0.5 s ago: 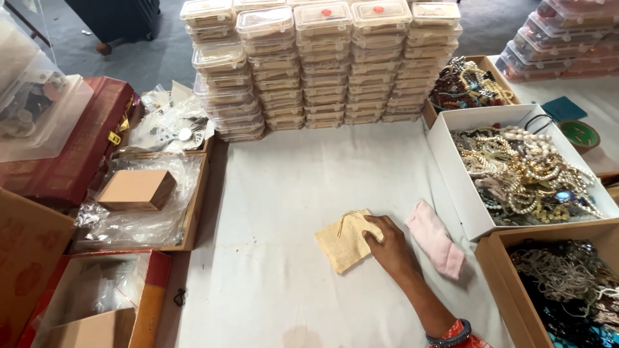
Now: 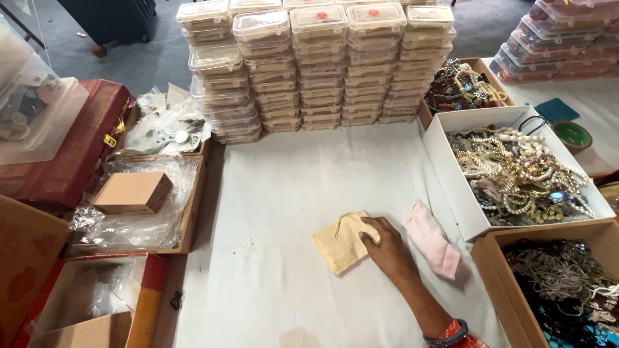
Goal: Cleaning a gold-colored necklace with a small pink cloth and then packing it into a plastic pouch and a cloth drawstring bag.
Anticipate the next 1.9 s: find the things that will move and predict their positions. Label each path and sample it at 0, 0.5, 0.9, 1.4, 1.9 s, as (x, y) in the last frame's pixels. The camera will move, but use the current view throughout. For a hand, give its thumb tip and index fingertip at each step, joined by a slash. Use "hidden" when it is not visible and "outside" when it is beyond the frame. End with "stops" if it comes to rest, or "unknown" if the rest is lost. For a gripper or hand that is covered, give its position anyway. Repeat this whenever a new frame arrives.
small clear plastic box: hidden hidden (237, 249) (278, 228) (296, 197)
cream cloth drawstring bag: (344, 242) (340, 239) (344, 233) (357, 221) (356, 222)
right hand: (360, 235)/(363, 219) (356, 230)/(357, 215) (357, 227)/(359, 211) (377, 216)/(384, 197) (383, 221)/(384, 205)

